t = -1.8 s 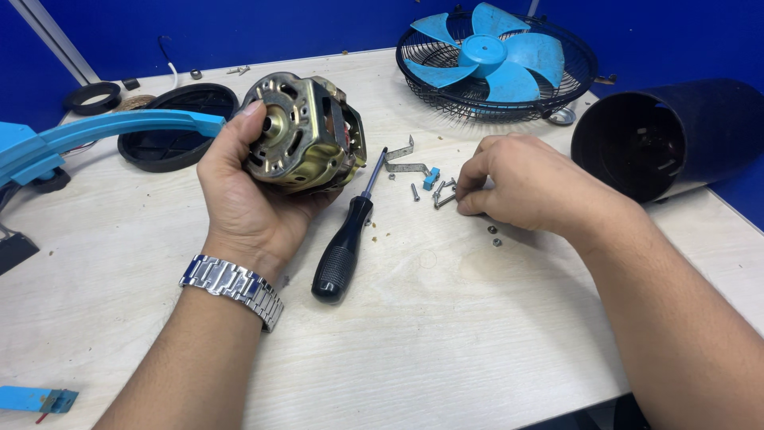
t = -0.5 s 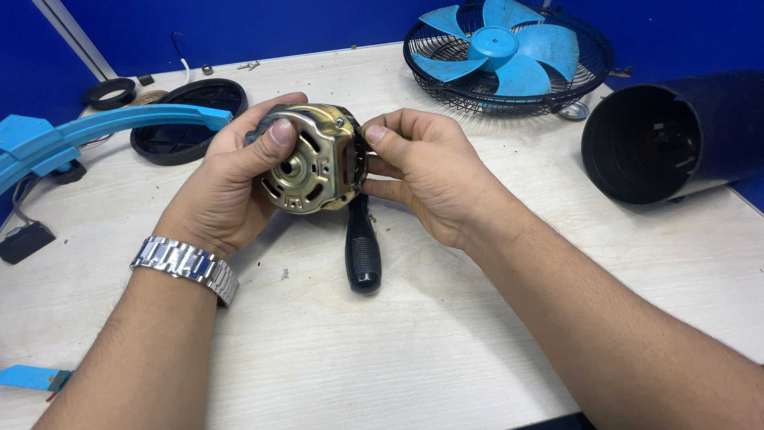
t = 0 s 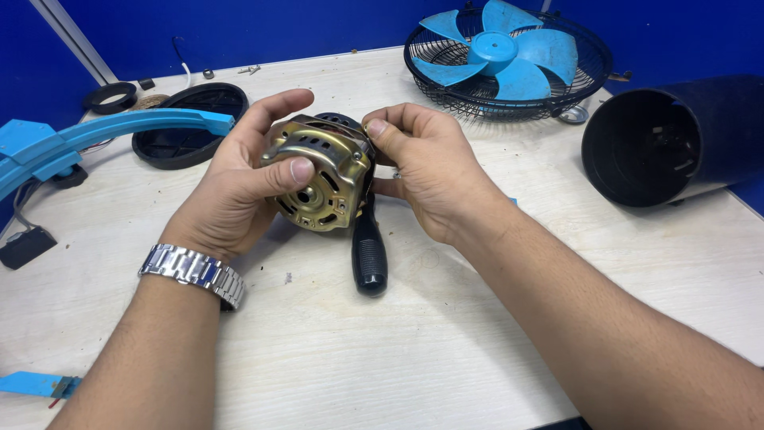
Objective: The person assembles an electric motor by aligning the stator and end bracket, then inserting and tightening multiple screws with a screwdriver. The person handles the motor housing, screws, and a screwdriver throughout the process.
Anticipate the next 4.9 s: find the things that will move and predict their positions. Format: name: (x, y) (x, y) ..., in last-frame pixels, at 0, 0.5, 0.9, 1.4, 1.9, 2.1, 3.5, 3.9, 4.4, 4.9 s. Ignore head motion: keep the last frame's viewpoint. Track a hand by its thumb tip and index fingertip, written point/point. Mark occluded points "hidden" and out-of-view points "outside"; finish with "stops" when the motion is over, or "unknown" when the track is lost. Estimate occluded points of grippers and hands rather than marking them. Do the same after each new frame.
brass-colored electric motor: (320, 172) (302, 178) (309, 179) (311, 180) (302, 177) stops
left hand: (305, 167)/(299, 98) (306, 208)/(315, 107) (333, 180)/(333, 120) (329, 183)/(335, 128) (320, 183)/(330, 124) (313, 192)/(332, 131) (318, 195)/(331, 126) (316, 192)/(333, 127) stops
right hand: (374, 118)/(358, 128) (344, 143)/(337, 148) (351, 136)/(341, 142) (349, 140)/(338, 143) (337, 139)/(350, 150) (328, 142)/(344, 158) (345, 140)/(344, 156) (329, 152)/(338, 156) (339, 151)/(345, 156) (349, 127)/(343, 143)

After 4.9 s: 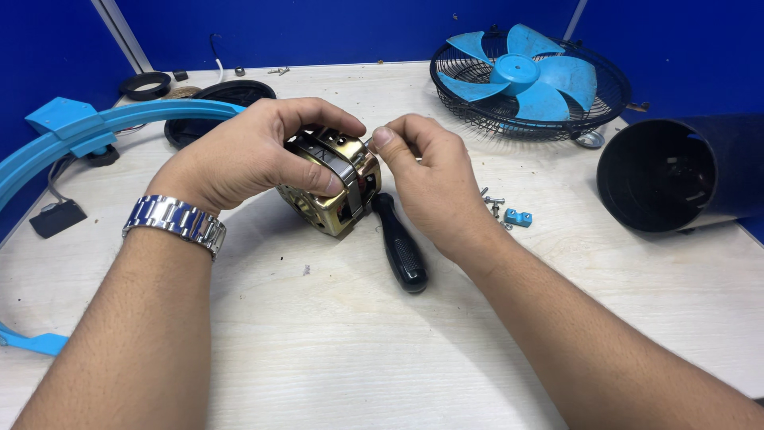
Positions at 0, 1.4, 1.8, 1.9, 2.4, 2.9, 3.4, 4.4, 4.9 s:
right hand: (377, 136)/(369, 151) (374, 154)/(373, 155) (367, 149)/(379, 155) (369, 154)/(377, 170) (367, 164)/(373, 168) (366, 154)/(364, 157) (365, 163)/(360, 159) (380, 148)/(379, 155) (373, 139)/(376, 147)

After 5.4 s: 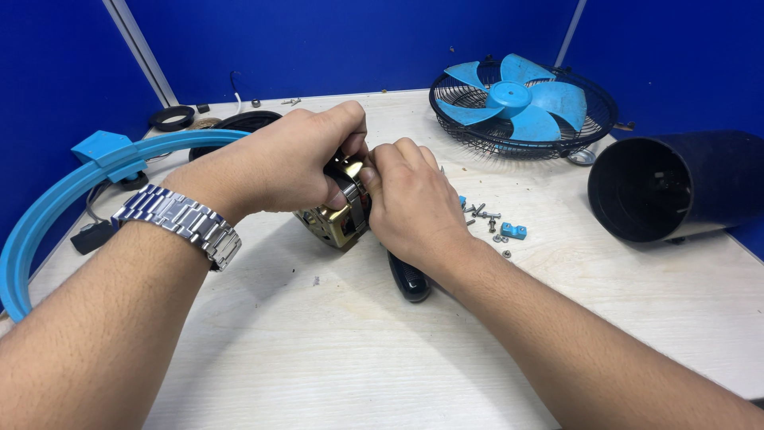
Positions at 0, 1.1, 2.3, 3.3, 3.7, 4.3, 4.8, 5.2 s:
right hand: (366, 172)/(376, 178) (405, 181)/(365, 174) (420, 197)/(365, 181) (417, 202)/(359, 174) (425, 200)/(369, 173) (428, 206)/(363, 181) (427, 206)/(364, 186) (423, 203)/(362, 172)

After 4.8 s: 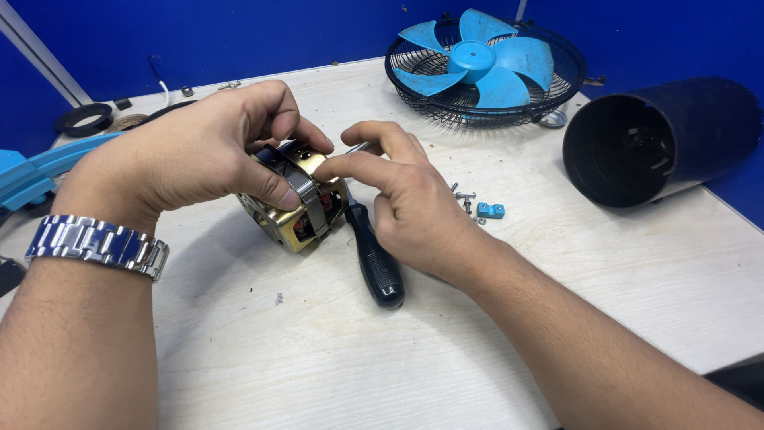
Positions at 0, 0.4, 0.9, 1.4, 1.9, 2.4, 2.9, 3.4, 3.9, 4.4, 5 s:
right hand: (388, 193)/(314, 179) (383, 190)/(309, 162) (376, 195)/(305, 166) (387, 199)/(325, 190) (382, 187)/(312, 160) (378, 196)/(306, 162) (381, 202)/(316, 176) (372, 201)/(302, 159) (387, 201)/(318, 174) (382, 194)/(311, 158) (377, 191)/(321, 193)

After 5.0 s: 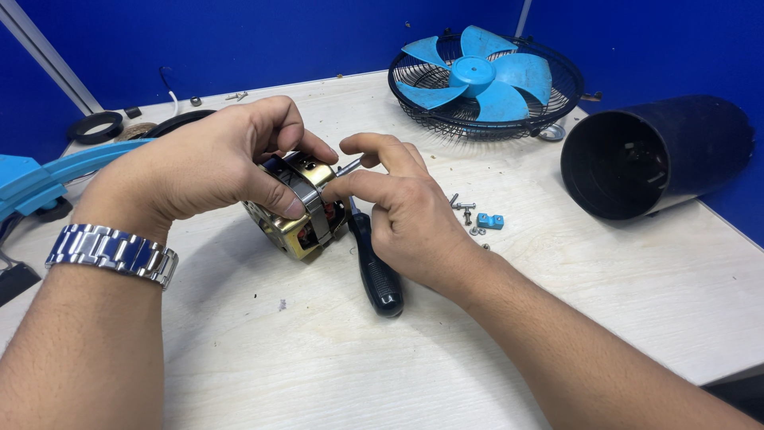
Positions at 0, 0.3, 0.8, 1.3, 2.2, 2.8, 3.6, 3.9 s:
right hand: (384, 201)/(329, 203) (379, 204)/(316, 188) (387, 202)/(320, 182) (386, 206)/(320, 188) (321, 185)/(320, 189) (325, 186)/(319, 185) (319, 167)/(323, 165) (320, 186)/(312, 183)

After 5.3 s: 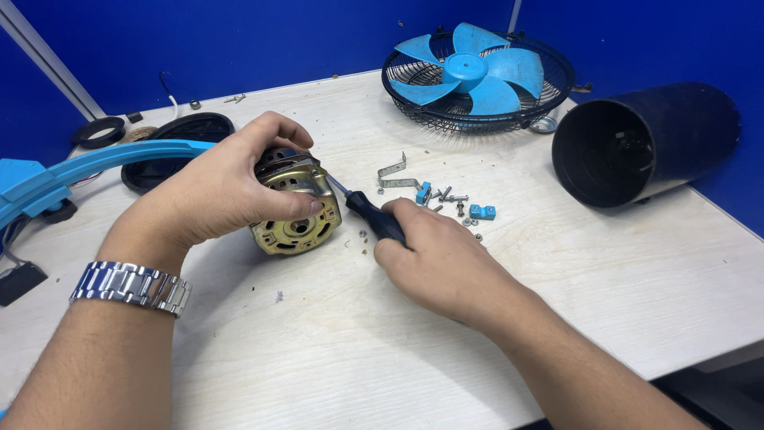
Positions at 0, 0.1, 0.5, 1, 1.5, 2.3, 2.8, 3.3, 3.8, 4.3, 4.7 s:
brass-colored electric motor: (294, 201) (295, 201) (293, 187) stops
black-handled screwdriver: (376, 217) (383, 208) (421, 217) (398, 223) (398, 224) (395, 226) (395, 224) (393, 215) (400, 200) (399, 209) (393, 211)
small silver screw: (319, 167) (319, 167) (313, 153) (305, 159) stops
left hand: (324, 207)/(307, 151) (325, 207)/(308, 153) (313, 184)/(292, 142) (307, 184)/(290, 139) (309, 180)/(288, 138) stops
right hand: (387, 252)/(392, 232) (402, 236)/(397, 226) (484, 260)/(439, 226) (436, 278)/(414, 227) (432, 284)/(418, 230) (425, 283)/(423, 241) (424, 283)/(418, 237) (427, 240)/(437, 225) (424, 252)/(454, 208) (414, 261)/(428, 213) (414, 250)/(426, 227)

